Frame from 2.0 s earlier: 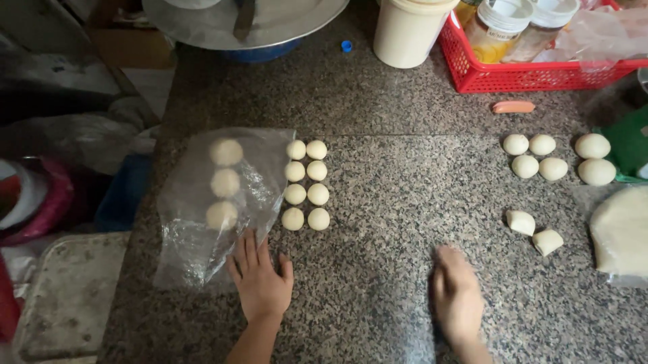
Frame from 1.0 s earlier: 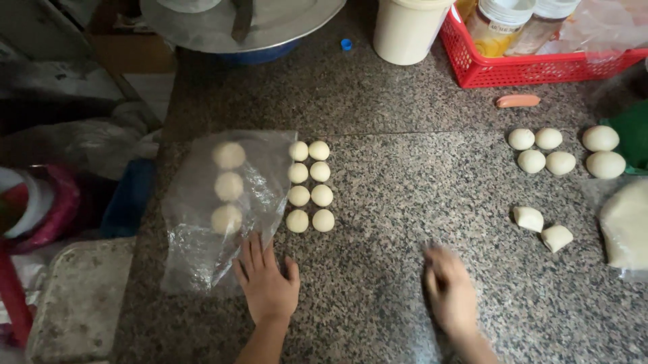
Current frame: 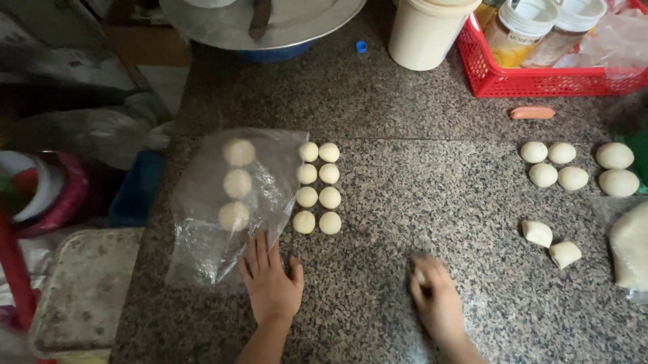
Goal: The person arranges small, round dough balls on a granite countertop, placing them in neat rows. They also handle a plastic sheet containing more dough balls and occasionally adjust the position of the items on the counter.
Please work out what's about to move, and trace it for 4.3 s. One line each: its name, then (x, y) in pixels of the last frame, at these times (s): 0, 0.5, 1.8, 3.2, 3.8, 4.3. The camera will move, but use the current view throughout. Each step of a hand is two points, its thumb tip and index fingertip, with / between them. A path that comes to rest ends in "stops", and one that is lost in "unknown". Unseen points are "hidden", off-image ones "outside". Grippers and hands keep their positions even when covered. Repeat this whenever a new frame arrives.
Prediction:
small dough ball: (419, 276) (412, 279) (352, 152) stops
small dough ball: hidden (560, 288) (560, 288) hidden hidden (465, 333)
right hand: (412, 280)/(413, 259) (405, 290)/(407, 265) (366, 186)/(394, 165) (450, 360)/(450, 340) (472, 332)/(480, 309) (448, 332)/(459, 303)

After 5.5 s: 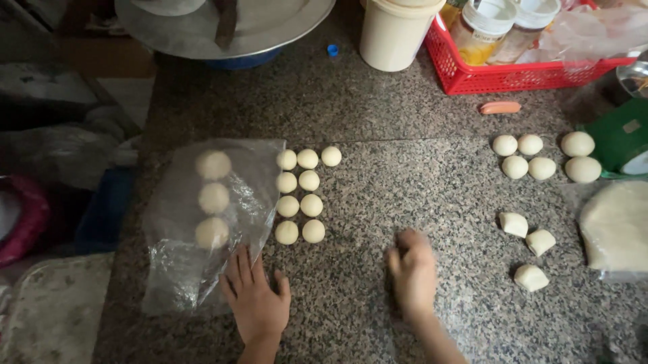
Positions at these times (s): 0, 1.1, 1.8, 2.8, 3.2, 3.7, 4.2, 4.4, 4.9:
small dough ball: (531, 277) (531, 277) (531, 277) (509, 311) (502, 334) (494, 338) (484, 335) hidden hidden
right hand: (398, 248)/(394, 246) (335, 185)/(346, 167) (523, 261)/(564, 258) (504, 310)/(509, 290) (490, 340)/(491, 318) (483, 341)/(481, 336) (470, 342)/(474, 320) (476, 271)/(484, 251) (439, 266)/(448, 250)

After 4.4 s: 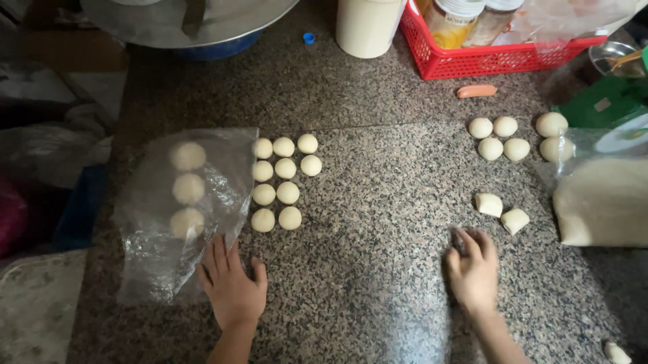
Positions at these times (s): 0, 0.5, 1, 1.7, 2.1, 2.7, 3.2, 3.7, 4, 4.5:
small dough ball: hidden hidden hidden (401, 276) (343, 215) (313, 187) stops
small dough ball: (488, 204) (488, 204) (488, 204) (488, 204) (488, 204) (488, 204) (510, 270) (488, 267) (476, 266) (459, 264)
right hand: (454, 250)/(462, 231) (418, 247)/(427, 230) (418, 244)/(427, 222) (392, 289)/(405, 262) (340, 233)/(363, 199) (427, 209)/(445, 191) (490, 286)/(493, 275) (421, 295)/(420, 272) (446, 271)/(467, 244) (446, 256)/(458, 236)

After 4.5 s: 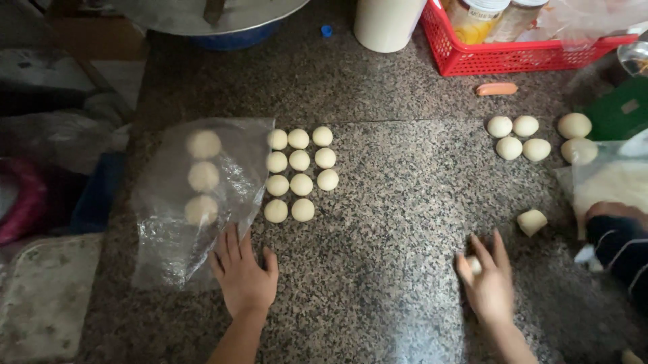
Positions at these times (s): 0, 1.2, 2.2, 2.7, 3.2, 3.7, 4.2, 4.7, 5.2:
small dough ball: (473, 266) hidden (425, 296) (421, 273) (327, 211) stops
small dough ball: (532, 221) (532, 221) (532, 221) (532, 221) (532, 221) (504, 255) (478, 286) (485, 316) hidden
right hand: (460, 257)/(472, 238) (424, 285)/(414, 266) (417, 300)/(420, 290) (413, 288)/(439, 265) (323, 225)/(334, 204) (519, 218)/(520, 207) (485, 278)/(488, 260) (468, 314)/(482, 287) (472, 291)/(471, 274)

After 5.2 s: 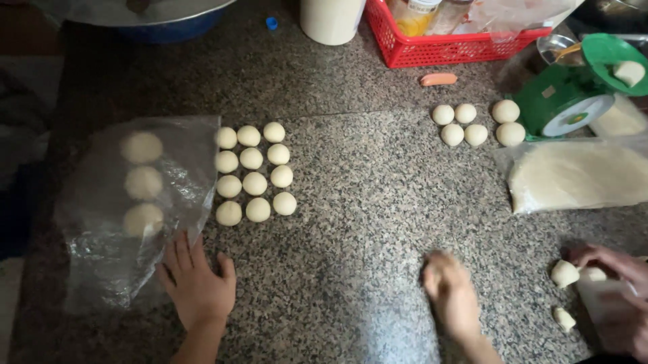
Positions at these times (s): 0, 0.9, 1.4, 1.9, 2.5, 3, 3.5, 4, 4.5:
small dough ball: hidden hidden (409, 276) (403, 274) (381, 236) (361, 200) (295, 133) stops
small dough ball: hidden hidden hidden hidden hidden (461, 211) (461, 211) (457, 200) (446, 241)
right hand: (428, 273)/(427, 257) (394, 288)/(391, 275) (390, 290)/(389, 276) (393, 280)/(399, 262) (391, 219)/(400, 202) (352, 219)/(383, 186) (306, 167)/(329, 142) (455, 195)/(471, 186) (437, 238)/(444, 218)

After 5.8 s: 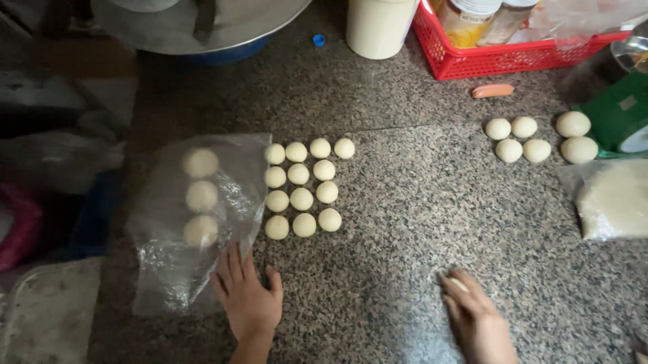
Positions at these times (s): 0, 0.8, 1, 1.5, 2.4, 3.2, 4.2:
small dough ball: (459, 285) (450, 284) (447, 284) (441, 275) (415, 273) (350, 172) (350, 172)
right hand: (446, 301)/(442, 281) (435, 245)/(427, 227) (438, 287)/(443, 269) (431, 274)/(436, 252) (405, 283)/(426, 257) (431, 255)/(462, 240) (448, 289)/(444, 271)

